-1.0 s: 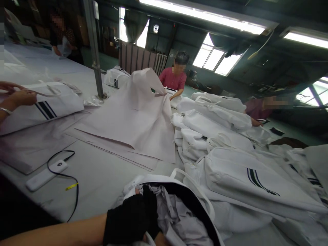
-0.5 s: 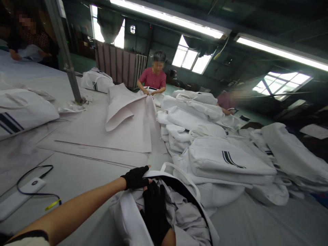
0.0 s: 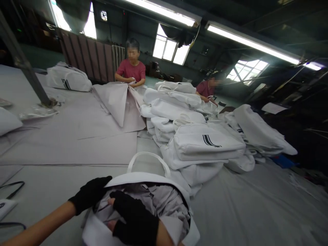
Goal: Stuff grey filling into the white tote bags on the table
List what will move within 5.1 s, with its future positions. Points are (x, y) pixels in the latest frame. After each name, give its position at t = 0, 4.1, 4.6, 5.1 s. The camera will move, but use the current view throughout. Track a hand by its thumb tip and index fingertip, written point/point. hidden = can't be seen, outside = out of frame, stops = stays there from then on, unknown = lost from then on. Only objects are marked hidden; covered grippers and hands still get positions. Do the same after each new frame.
white tote bag with dark stripes: (141, 206) (125, 179) (128, 177) (130, 175)
left hand: (103, 188)/(107, 179) (127, 207)/(141, 202) (131, 205)/(140, 199) (124, 163)/(125, 150)

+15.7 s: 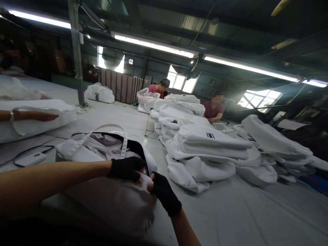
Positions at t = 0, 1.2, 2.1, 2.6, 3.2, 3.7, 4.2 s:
white tote bag with dark stripes: (110, 179) (117, 176) (111, 183) (112, 184) (124, 175) (98, 177) (98, 174)
crumpled grey filling paper: (105, 147) (117, 139) (112, 142) (113, 141) (129, 149) (122, 152) (113, 156)
left hand: (141, 182)/(140, 173) (142, 173)/(139, 167) (138, 176)/(135, 172) (141, 176)/(138, 171) (69, 147)/(74, 144) (68, 167)/(76, 154) (75, 161)/(80, 154)
right hand: (148, 184)/(152, 186) (145, 178)/(144, 162) (142, 187)/(142, 167) (142, 174)/(140, 175) (174, 163)/(176, 161) (96, 159)/(93, 150) unknown

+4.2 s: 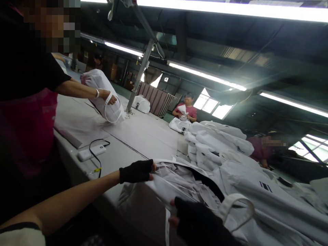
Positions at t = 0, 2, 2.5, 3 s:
white tote bag with dark stripes: (172, 202) (168, 184) (169, 188) (169, 191)
crumpled grey filling paper: (187, 188) (178, 175) (187, 182) (190, 186)
left hand: (152, 179)/(153, 172) (157, 164)/(151, 173) (145, 171)/(142, 166) (147, 176)/(148, 166)

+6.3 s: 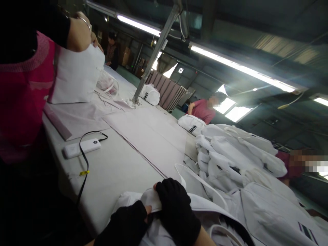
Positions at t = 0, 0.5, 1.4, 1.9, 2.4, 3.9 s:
white tote bag with dark stripes: (177, 222) (175, 213) (182, 233) outside outside outside
crumpled grey filling paper: (215, 231) (212, 221) (174, 234) (182, 228) (203, 240) outside
left hand: (141, 214)/(146, 209) (143, 212)/(149, 205) (142, 212)/(146, 202) (139, 197)/(141, 188) (201, 213)/(202, 190) outside
right hand: (162, 199)/(157, 187) (167, 195)/(162, 177) (181, 197)/(173, 181) (209, 212)/(209, 193) outside outside

